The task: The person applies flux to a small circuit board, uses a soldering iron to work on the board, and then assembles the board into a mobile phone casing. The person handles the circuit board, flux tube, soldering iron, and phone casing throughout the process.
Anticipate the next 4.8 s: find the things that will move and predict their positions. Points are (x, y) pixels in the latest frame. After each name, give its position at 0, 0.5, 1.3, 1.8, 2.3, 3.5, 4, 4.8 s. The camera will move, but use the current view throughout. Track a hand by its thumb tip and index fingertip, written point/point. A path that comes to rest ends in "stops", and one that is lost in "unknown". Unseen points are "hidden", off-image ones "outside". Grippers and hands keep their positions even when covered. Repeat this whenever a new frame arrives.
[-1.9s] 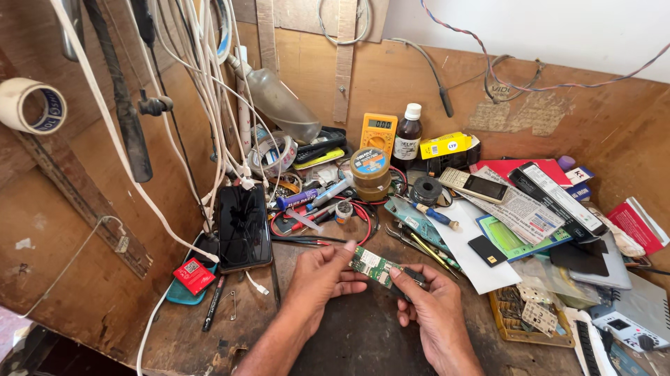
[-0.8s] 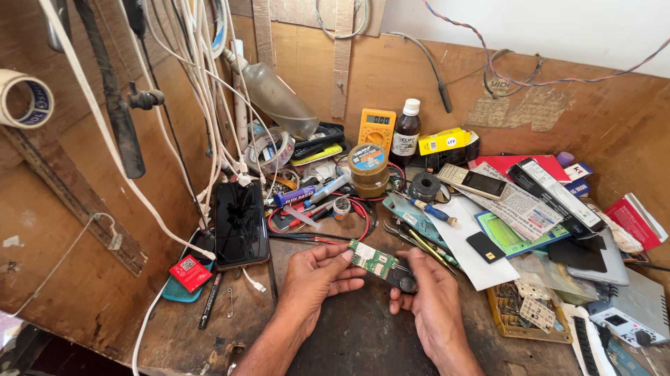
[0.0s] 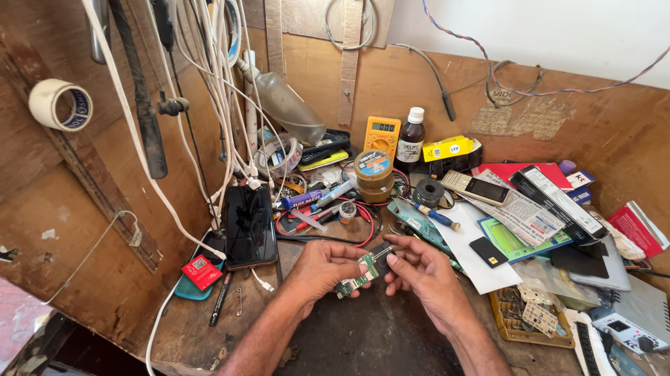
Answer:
green phone circuit board with screen: (364, 270) (363, 268) (362, 270) (361, 270) (361, 272) (394, 275) (420, 268) (484, 257)
teal phone front casing with keypad: (416, 219) (416, 219) (416, 219) (416, 219) (416, 219) (416, 219) (416, 219) (435, 225)
left hand: (366, 267)/(369, 258) (363, 266)/(363, 256) (363, 268)/(364, 257) (363, 266)/(363, 257) (361, 267)/(362, 257) (380, 263)/(376, 246) (412, 231)/(401, 224) (431, 221)/(417, 210)
right hand: (391, 259)/(384, 239) (387, 264)/(390, 248) (387, 264)/(388, 247) (390, 261)/(391, 246) (393, 251)/(399, 234) (406, 258)/(390, 274) (428, 254)/(411, 255) (509, 251)/(485, 245)

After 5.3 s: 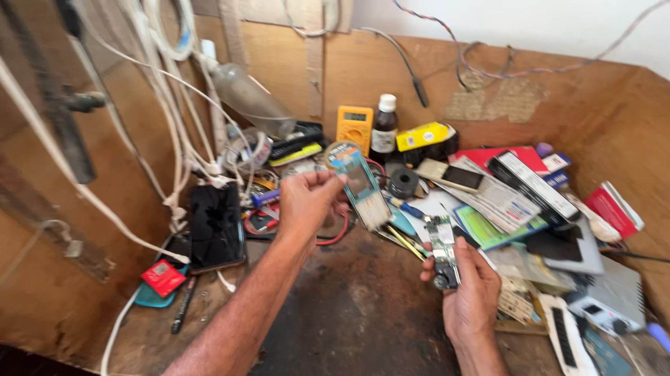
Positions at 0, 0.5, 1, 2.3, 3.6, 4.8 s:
green phone circuit board with screen: (443, 252) (476, 253) (544, 263) (527, 271) (555, 261) (359, 248)
teal phone front casing with keypad: (363, 191) (333, 267) (335, 276) stops
black phone housing frame: hidden hidden hidden hidden (369, 175) (320, 269)
white paper sheet: (440, 218) (440, 218) (440, 218) (461, 215) (442, 243) (442, 243)
left hand: (342, 180)/(344, 181) (331, 232)/(329, 226) (432, 268)/(424, 239) (453, 259)/(449, 247) (341, 170)/(352, 171) (280, 233)/(315, 233)
right hand: (464, 245)/(444, 242) (500, 246)/(480, 237) (574, 258)/(551, 247) (555, 264)/(531, 256) (584, 250)/(557, 239) (365, 235)/(358, 237)

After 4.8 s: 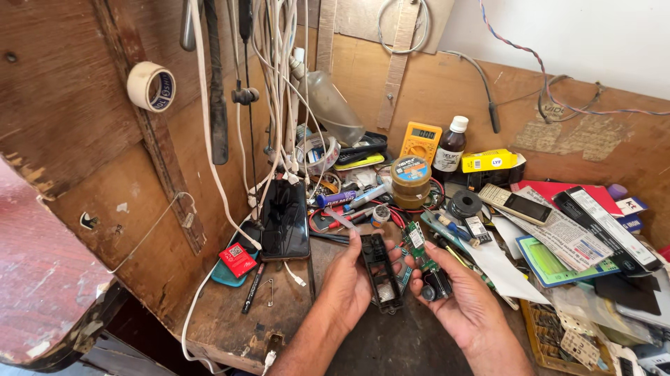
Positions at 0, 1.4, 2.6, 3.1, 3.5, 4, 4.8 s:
green phone circuit board with screen: (424, 259) (395, 260) (448, 267) (455, 273) (418, 273) (402, 276) (399, 266)
black phone housing frame: (381, 273) (382, 274) (376, 273) (391, 272) (395, 275) (399, 279) (398, 270)
left hand: (349, 231)/(380, 237) (351, 237)/(374, 229) (378, 275)/(385, 259) (379, 269)/(375, 242) (371, 265)/(375, 243) (368, 268)/(379, 250) (370, 261)/(381, 247)
right hand: (433, 248)/(423, 248) (385, 266)/(396, 250) (462, 260)/(442, 253) (471, 264)/(446, 258) (417, 278)/(416, 263) (393, 286)/(400, 262) (393, 276)/(394, 254)

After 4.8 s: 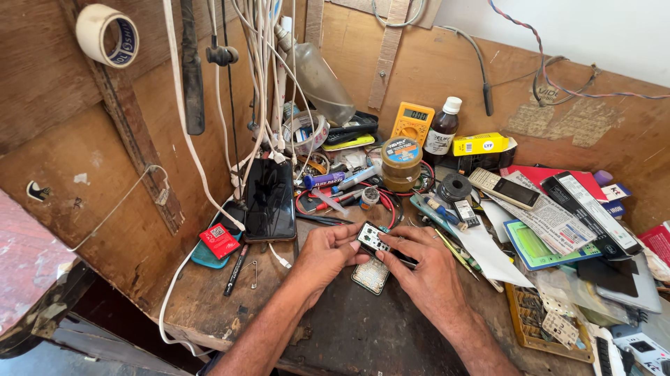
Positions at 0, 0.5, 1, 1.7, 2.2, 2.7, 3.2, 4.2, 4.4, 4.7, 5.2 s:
left hand: (358, 242)/(369, 228) (361, 224)/(369, 235) (367, 233)/(367, 233) (367, 236)/(366, 233) (368, 236)/(365, 231) (372, 239)/(364, 232) stops
right hand: (382, 257)/(383, 235) (381, 256)/(380, 238) (380, 257)/(379, 238) (402, 233)/(399, 226) (381, 239)/(385, 244) (381, 244)/(385, 244) (380, 248)/(386, 243) (377, 229)/(377, 231) (377, 228)/(378, 231) (374, 229)/(377, 230) (381, 231)/(378, 226)

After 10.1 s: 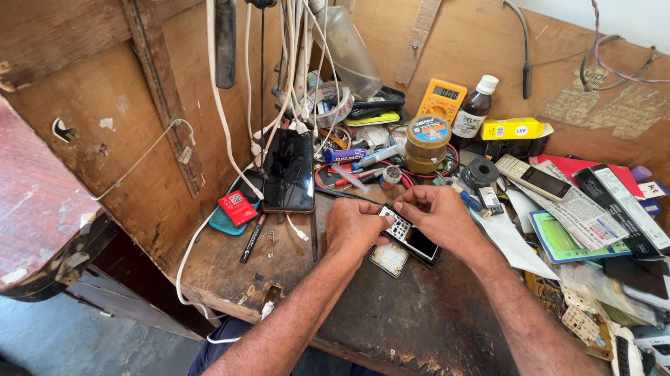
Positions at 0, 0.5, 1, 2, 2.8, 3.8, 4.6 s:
green phone circuit board with screen: (408, 234) (408, 234) (408, 233) (399, 215) (408, 236) (407, 233) (400, 238)
black phone housing frame: (408, 238) (408, 238) (408, 237) (399, 220) (410, 240) (409, 238) (401, 242)
left hand: (392, 219)/(386, 214) (392, 219)/(386, 214) (391, 218)/(384, 212) (381, 221)/(384, 198) (402, 253)/(395, 224) (399, 251)/(392, 220) (393, 257)/(381, 201)
right hand: (397, 208)/(397, 208) (397, 208)/(396, 208) (398, 211)/(395, 209) (449, 203)/(447, 195) (440, 238)/(441, 235) (434, 236)/(433, 231) (401, 241)/(419, 221)

